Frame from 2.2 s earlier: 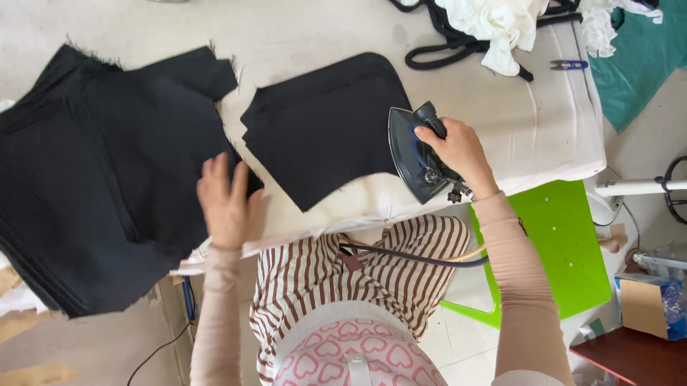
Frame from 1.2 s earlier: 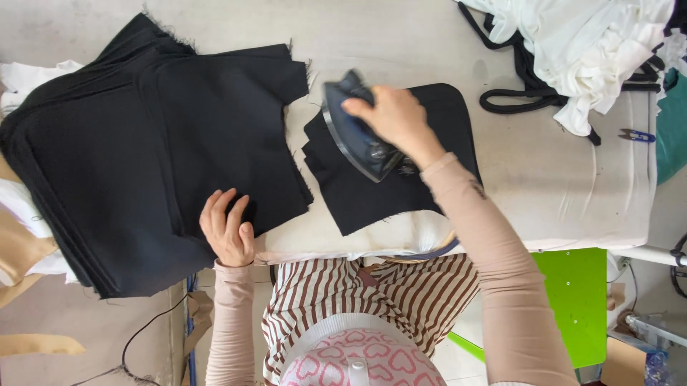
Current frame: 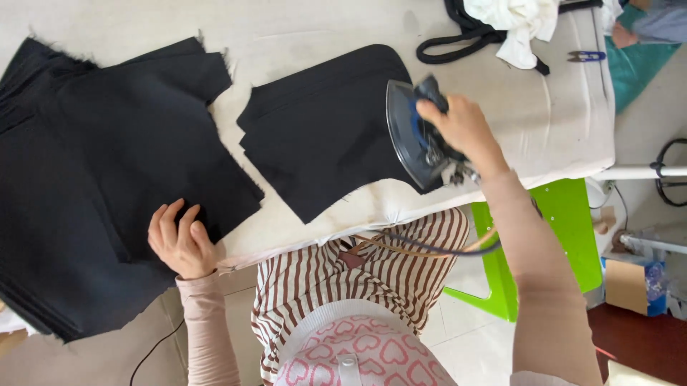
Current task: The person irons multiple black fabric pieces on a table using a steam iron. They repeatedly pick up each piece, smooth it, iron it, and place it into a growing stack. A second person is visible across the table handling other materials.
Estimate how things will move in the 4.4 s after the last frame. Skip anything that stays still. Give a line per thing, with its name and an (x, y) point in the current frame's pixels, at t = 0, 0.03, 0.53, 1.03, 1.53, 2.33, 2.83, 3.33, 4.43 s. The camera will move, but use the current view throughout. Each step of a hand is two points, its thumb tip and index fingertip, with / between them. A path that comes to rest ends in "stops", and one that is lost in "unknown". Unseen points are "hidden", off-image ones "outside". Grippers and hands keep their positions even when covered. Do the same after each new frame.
steam iron with hose: (419, 134) (423, 139) (424, 132) (271, 133) (399, 130) (488, 120) (491, 118) (491, 113) (493, 111)
black fabric piece: (327, 131) (327, 131) (327, 131) (327, 131) (327, 131) (343, 131) (140, 165) (133, 184) (133, 184)
left hand: (195, 223)/(199, 209) (195, 223)/(199, 209) (197, 219)/(201, 207) (192, 220)/(195, 208) (194, 215)/(194, 207) (296, 103)/(286, 90) (93, 184)/(81, 174) (73, 268)/(46, 273) outside
right hand: (411, 106)/(438, 125) (415, 117)/(442, 135) (421, 99)/(443, 119) (231, 117)/(267, 108) (388, 93)/(408, 106) (505, 73)/(504, 102) (508, 68)/(505, 99) (515, 55)/(508, 91) (519, 53)/(510, 89)

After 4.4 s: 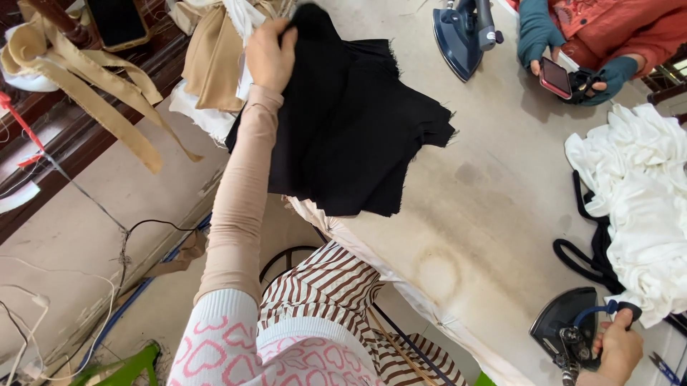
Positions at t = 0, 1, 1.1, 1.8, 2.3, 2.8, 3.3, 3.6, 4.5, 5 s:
steam iron with hose: (572, 330) (580, 324) (580, 324) (580, 324) (580, 324) (580, 324) (574, 324) (573, 326) (493, 196) (463, 182)
black fabric piece: (309, 64) (533, 336) (526, 328) (529, 307) (530, 325) (489, 224) (492, 232) (487, 234) (494, 226) (494, 226)
left hand: (292, 29)/(289, 19) (507, 311)/(510, 304) (513, 312)/(518, 309) (502, 292)/(518, 289) (421, 256)/(420, 251) (418, 186)/(429, 171) (421, 184)/(422, 177) (415, 186)/(410, 177) (418, 180)/(418, 167) (366, 133)/(366, 137)
right hand: (629, 310)/(600, 327) (507, 309)/(494, 300) (510, 311)/(498, 309) (527, 304)/(520, 303) (588, 363)/(589, 361) (514, 253)/(545, 245) (614, 317)/(610, 330) (606, 321)/(589, 331) (493, 172)/(502, 199) (464, 159)/(475, 183)

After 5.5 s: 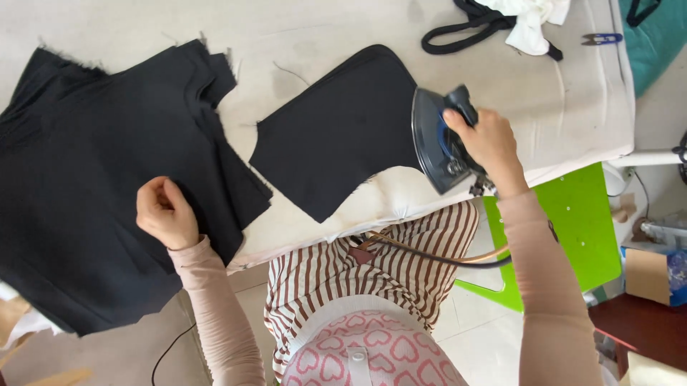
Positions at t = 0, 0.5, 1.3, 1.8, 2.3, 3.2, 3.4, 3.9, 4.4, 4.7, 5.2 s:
steam iron with hose: (444, 139) (506, 112) (387, 137) (359, 73) (490, 105) (492, 109) (492, 108) (491, 102) (490, 101) (491, 102) (493, 106)
black fabric piece: (343, 129) (343, 129) (343, 129) (343, 129) (344, 141) (121, 183) (139, 192) (152, 191) stops
left hand: (161, 182)/(165, 179) (284, 126)/(262, 124) (244, 114)/(252, 126) (247, 120)/(245, 140) (294, 134)/(268, 130) (156, 245)/(156, 234) (168, 258)/(149, 236) (61, 256)/outside (23, 272)/(22, 262) (44, 261)/(25, 252) outside
right hand: (441, 109)/(464, 133) (523, 64)/(527, 100) (369, 116)/(396, 113) (338, 25)/(364, 48) (504, 47)/(508, 81) (511, 40)/(513, 74) (511, 38)/(513, 71) (519, 29)/(514, 69) (520, 34)/(514, 69) stops

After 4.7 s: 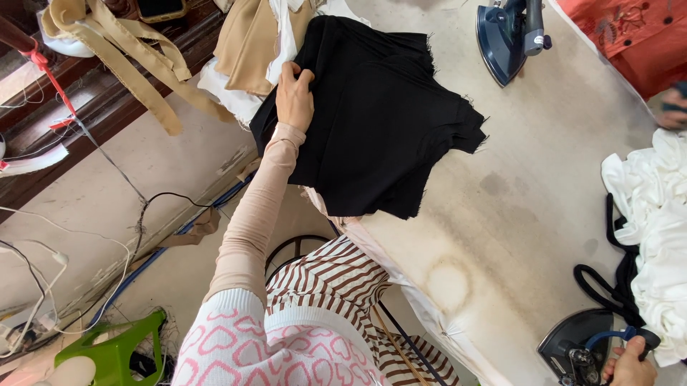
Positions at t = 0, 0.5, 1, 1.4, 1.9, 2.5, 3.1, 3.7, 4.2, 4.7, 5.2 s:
steam iron with hose: (582, 347) (581, 351) (585, 348) (585, 348) (585, 348) (585, 348) (589, 345) (560, 306) (505, 207) (497, 197) (550, 322)
black fabric piece: (316, 64) (327, 48) (376, 4) (537, 320) (502, 326) (501, 248) (506, 245) stops
left hand: (300, 92)/(309, 80) (320, 48)/(322, 49) (392, 4)/(373, 15) (515, 273)/(526, 271) (424, 262)/(436, 257) (444, 194)/(451, 177) (473, 260)/(496, 236) (395, 331)/(400, 343) (380, 236)/(388, 238) (402, 212)/(408, 210) (398, 181)/(403, 175)
right hand: (641, 337)/(613, 352) (641, 339)/(614, 355) (671, 342)/(685, 348) (500, 302)/(592, 254) (538, 348)/(540, 357) (510, 269)/(546, 260) (629, 346)/(619, 357) (583, 303)/(576, 313) (514, 186)/(526, 212) (509, 171)/(517, 198) (570, 308)/(568, 340)

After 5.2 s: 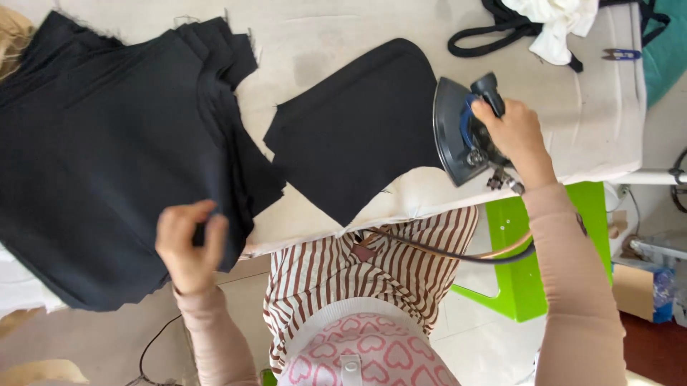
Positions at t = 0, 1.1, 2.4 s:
steam iron with hose: (466, 131) (323, 92) (527, 127)
black fabric piece: (360, 129) (360, 129) (325, 113)
left hand: (217, 213)/(212, 204) (182, 200)/(191, 209) (282, 53)/(281, 53)
right hand: (468, 104)/(491, 127) (294, 74)/(330, 84) (564, 72)/(552, 106)

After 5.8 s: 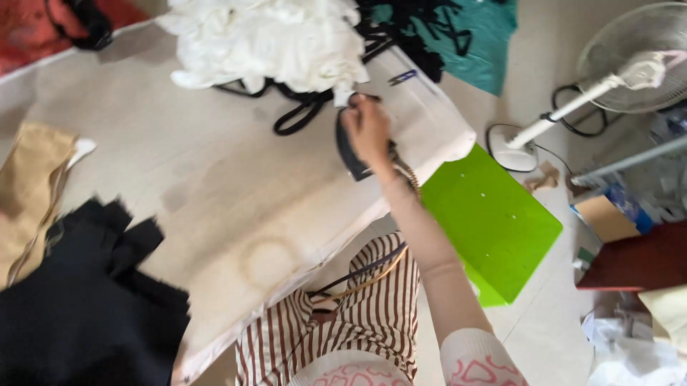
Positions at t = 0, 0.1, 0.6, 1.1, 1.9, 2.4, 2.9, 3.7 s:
steam iron with hose: (362, 139) (365, 141) (365, 141) (365, 141) (365, 141) (365, 141) (363, 142) (229, 204)
black fabric piece: hidden (224, 328) (307, 325) (276, 303) (242, 230) stops
left hand: (141, 367)/(158, 345) (173, 362)/(194, 338) (285, 318)/(296, 309) (263, 304)/(264, 290) (202, 240)/(174, 221) (248, 265)/(223, 238) (207, 307)/(184, 284) (122, 346)/(95, 339)
right hand: (344, 118)/(351, 105) (318, 172)/(317, 152) (307, 302)/(296, 295) (288, 304)/(283, 288) (284, 181)/(285, 144) (340, 155)/(346, 129) (366, 117)/(372, 132) (197, 201)/(235, 189)

